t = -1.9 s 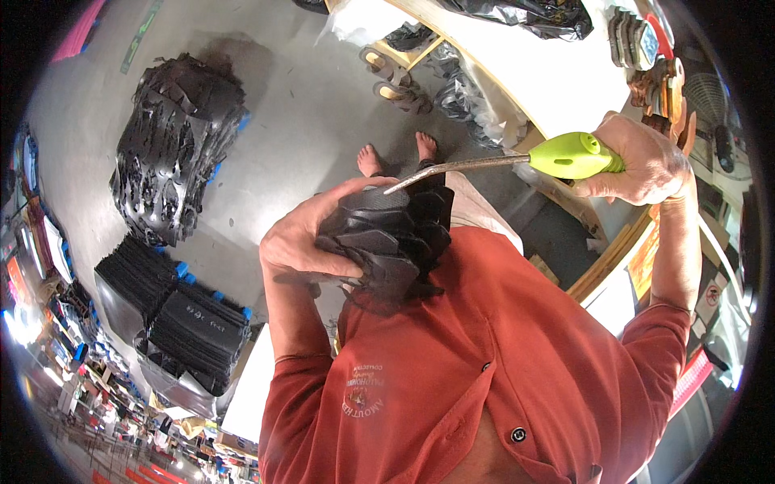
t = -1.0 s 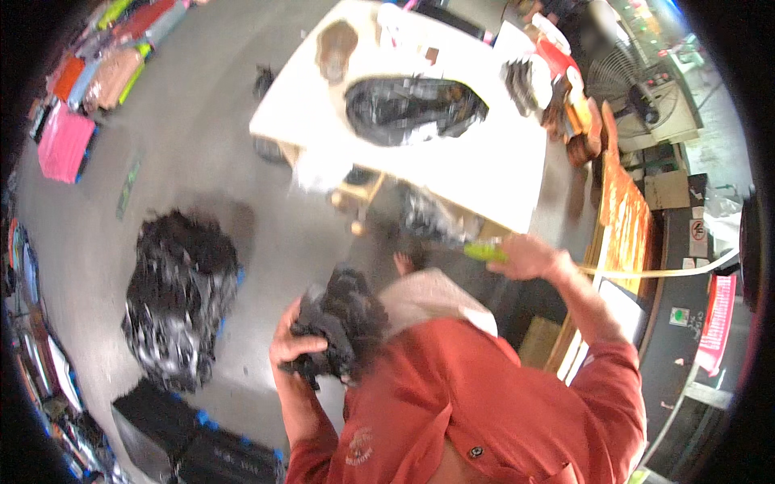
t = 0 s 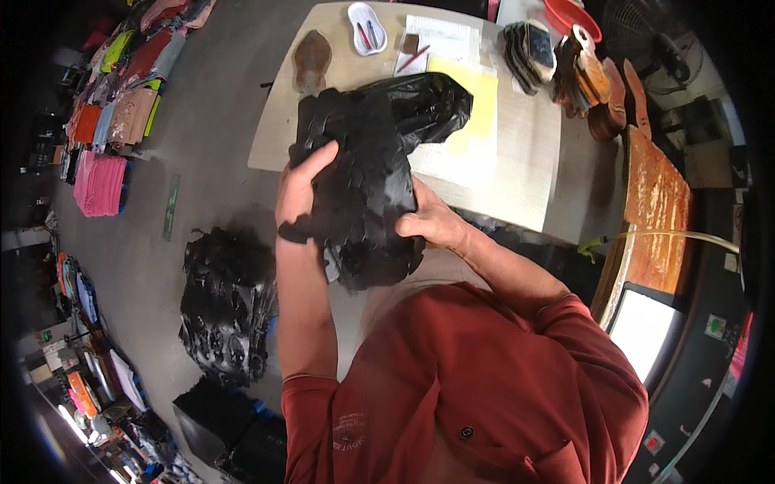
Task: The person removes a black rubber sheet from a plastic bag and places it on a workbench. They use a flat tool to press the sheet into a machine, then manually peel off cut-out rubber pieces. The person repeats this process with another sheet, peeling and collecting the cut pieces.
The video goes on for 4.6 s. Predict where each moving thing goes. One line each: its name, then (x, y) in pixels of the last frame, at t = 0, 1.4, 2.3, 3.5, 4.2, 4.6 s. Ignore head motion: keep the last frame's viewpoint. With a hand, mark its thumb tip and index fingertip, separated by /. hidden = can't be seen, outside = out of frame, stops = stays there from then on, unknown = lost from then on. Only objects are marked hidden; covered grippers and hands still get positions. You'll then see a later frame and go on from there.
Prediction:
stack of black rubber cut-outs: (357, 188) (394, 146) (406, 120) (401, 114) stops
black plastic bag: (418, 106) (395, 118) (414, 121) (398, 116) (397, 124) (405, 134)
left hand: (330, 146)/(336, 131) (354, 109)/(331, 89) (346, 151)/(344, 136) (375, 168)/(375, 174) (318, 108)/(323, 125) (353, 94)/(348, 83)
right hand: (393, 228)/(370, 169) (410, 183)/(406, 175) (420, 133)/(411, 131) (418, 106)/(422, 110) (427, 147)/(441, 139) (477, 105)/(474, 109)

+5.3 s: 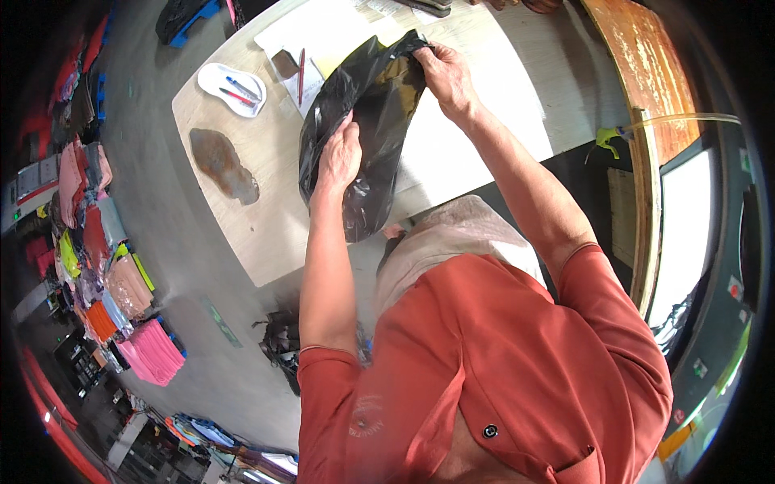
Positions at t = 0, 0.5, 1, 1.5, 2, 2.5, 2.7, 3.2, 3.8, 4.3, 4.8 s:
black plastic bag: (361, 133) (362, 123) (343, 126) (341, 145) (365, 154) stops
large black rubber sheet: hidden hidden hidden hidden (669, 371) (669, 371) (670, 374) (681, 362) (669, 350) (658, 347) (645, 332)
left hand: (355, 120)/(349, 108) (375, 121)/(341, 94) (361, 164)/(335, 148) (331, 216)/(325, 210) (465, 250)/(471, 243) (643, 305)/(646, 297) (677, 285)/(668, 271) (686, 280)/(677, 279) (671, 260)/(667, 259) (661, 270)/(654, 266) (666, 264)/(671, 248)
right hand: (416, 48)/(402, 52) (420, 39)/(407, 48) (428, 133)/(446, 74) (336, 70)/(361, 94) (551, 247)/(548, 238) (640, 326)/(645, 331) (634, 328)/(637, 336) (638, 323)/(636, 330) (635, 373)/(631, 379) (627, 382)/(617, 384) (620, 391)/(623, 403)

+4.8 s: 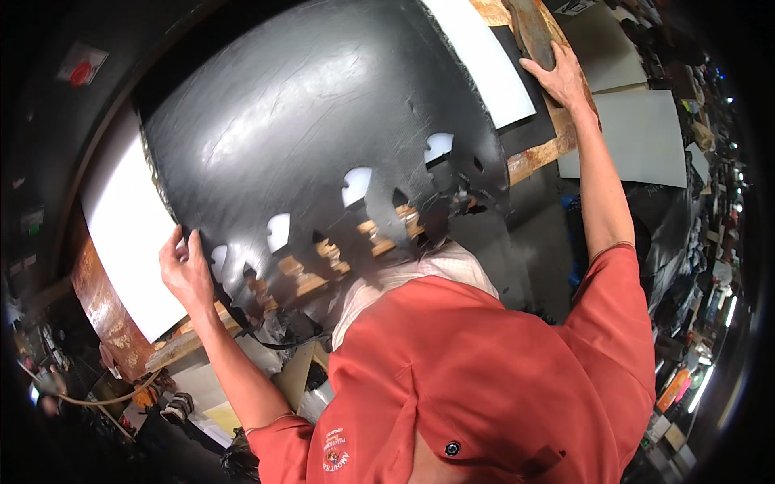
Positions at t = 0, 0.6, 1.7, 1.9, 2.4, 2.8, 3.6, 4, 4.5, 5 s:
large black rubber sheet: (321, 145) (316, 121) (269, 161) (270, 154) (290, 139) stops
sole-shaped metal cutting die: (535, 39) (533, 36) (339, 81) (227, 131) (201, 140) (213, 132) (221, 130) (223, 136) (224, 139) (236, 143)
left hand: (191, 234)/(176, 229) (199, 243)/(185, 244) (228, 240)/(202, 227) (215, 234)/(197, 223) (218, 231)/(200, 221) (137, 360)/(132, 382) unknown
right hand: (522, 62)/(554, 37) (524, 53)/(538, 26) (354, 134)/(358, 68) (257, 198)/(242, 125) (222, 201)/(204, 151) (229, 192)/(215, 141) (225, 190)/(214, 141) (220, 195)/(211, 150) (219, 198)/(206, 151) (241, 214)/(214, 160)

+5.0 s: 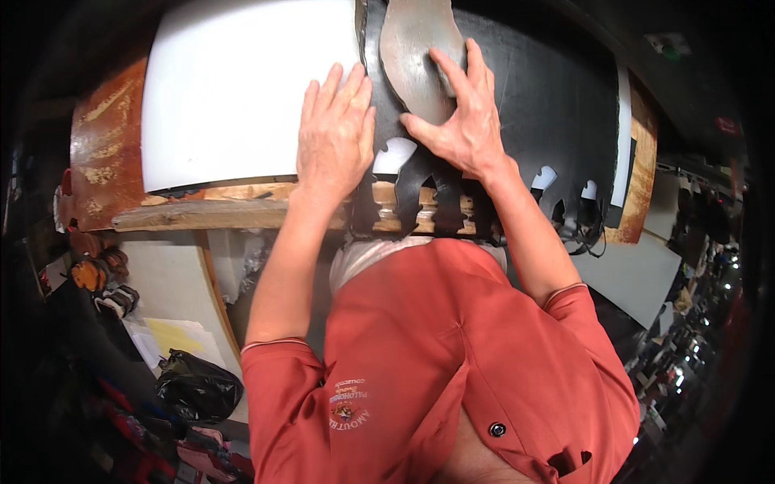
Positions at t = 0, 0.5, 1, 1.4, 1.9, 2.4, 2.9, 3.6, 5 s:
sole-shaped metal cutting die: (421, 54) (423, 51) (397, 65) (388, 70) (388, 70) (388, 70) (388, 70) (487, 40) (514, 110)
wooden sliding tray with white cutting board: (369, 103) (369, 103) (406, 99) (418, 160) (438, 176) (436, 176) (408, 127) (404, 75) (423, 140)
left hand: (368, 110)/(366, 80) (371, 113)/(373, 84) (394, 200)/(398, 195) (387, 175)/(380, 186) (389, 161)/(379, 173) (397, 163)/(384, 172) (391, 159)/(380, 165) (385, 84)/(385, 45) (428, 184)/(421, 190)
right hand: (410, 120)/(432, 54) (409, 115)/(423, 56) (429, 112)/(459, 68) (673, 147)/(662, 142) (540, 181)/(547, 180) (537, 180)/(541, 175) (496, 143)/(520, 106) (515, 96)/(514, 46) (584, 101)/(594, 98)

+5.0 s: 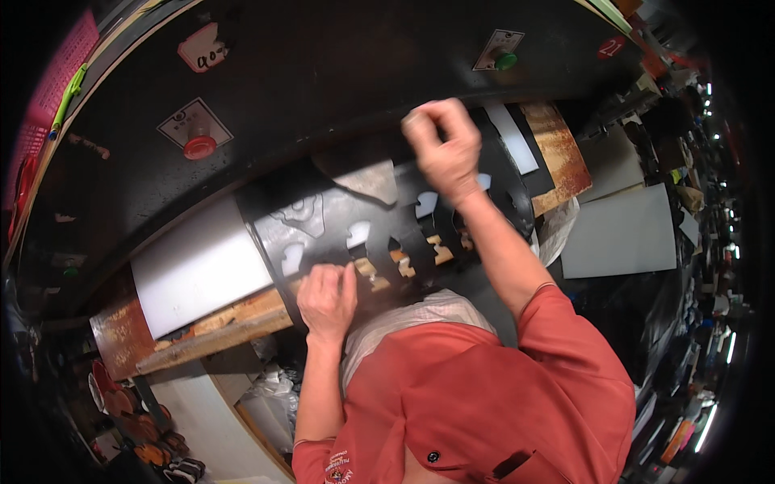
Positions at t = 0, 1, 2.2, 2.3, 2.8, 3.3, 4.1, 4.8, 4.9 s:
sole-shaped metal cutting die: (363, 175) hidden hidden hidden (384, 256) (390, 286) (461, 263) (452, 264) (454, 267)
wooden sliding tray with white cutting board: (327, 236) (355, 248) (356, 247) (355, 245) (355, 299) (370, 312) stops
left hand: (348, 267)/(340, 274) (331, 262)/(325, 274) (333, 260)/(323, 273) (334, 266)/(325, 279) (382, 350)/(374, 362) (374, 332)/(366, 309) (369, 329)/(364, 309) (368, 329)/(365, 313) (383, 351)/(382, 340)
right hand: (409, 125)/(416, 115) (483, 197)/(485, 205) (455, 211)/(459, 210) (458, 218)/(461, 216) (412, 286)/(420, 235) (409, 338)/(408, 296) (468, 313)/(471, 277) (458, 307)/(461, 270) (456, 304)/(462, 264)

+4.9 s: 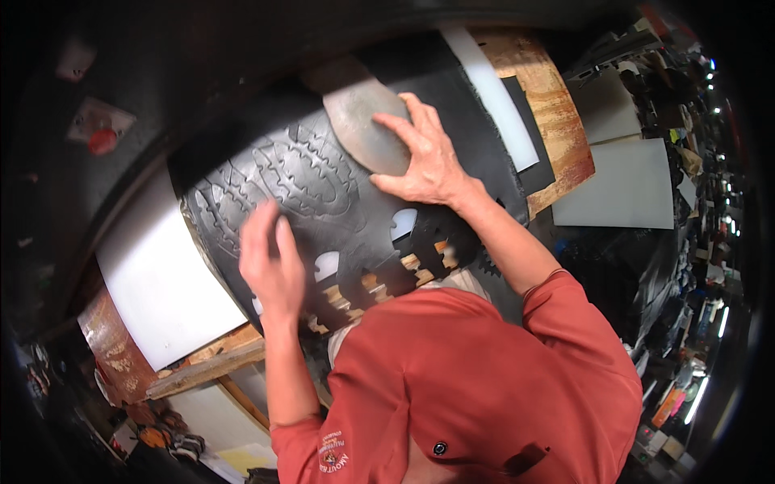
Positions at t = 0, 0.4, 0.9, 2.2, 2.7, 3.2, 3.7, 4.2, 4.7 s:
sole-shaped metal cutting die: (366, 119) (397, 155) hidden (380, 120) (406, 83) (427, 76) (438, 83) (473, 137) hidden
wooden sliding tray with white cutting board: (303, 206) (310, 222) (348, 239) (312, 201) (312, 185) (312, 185) (312, 185) (328, 235) (350, 241)
left hand: (285, 227)/(279, 210) (372, 274)/(368, 280) (368, 260)/(358, 275) (365, 259)/(353, 274) (363, 177)/(335, 136) (361, 174)/(337, 137) (370, 255)/(369, 258) (371, 253)/(362, 276) (374, 242)/(358, 271)
right hand: (381, 173)/(379, 119) (441, 96)/(448, 90) (465, 193)/(469, 196) (398, 176)/(412, 113) (429, 137)/(423, 76) (439, 135)/(441, 86) (453, 123)/(467, 91) (489, 74)/(494, 70) (475, 181)/(479, 182)

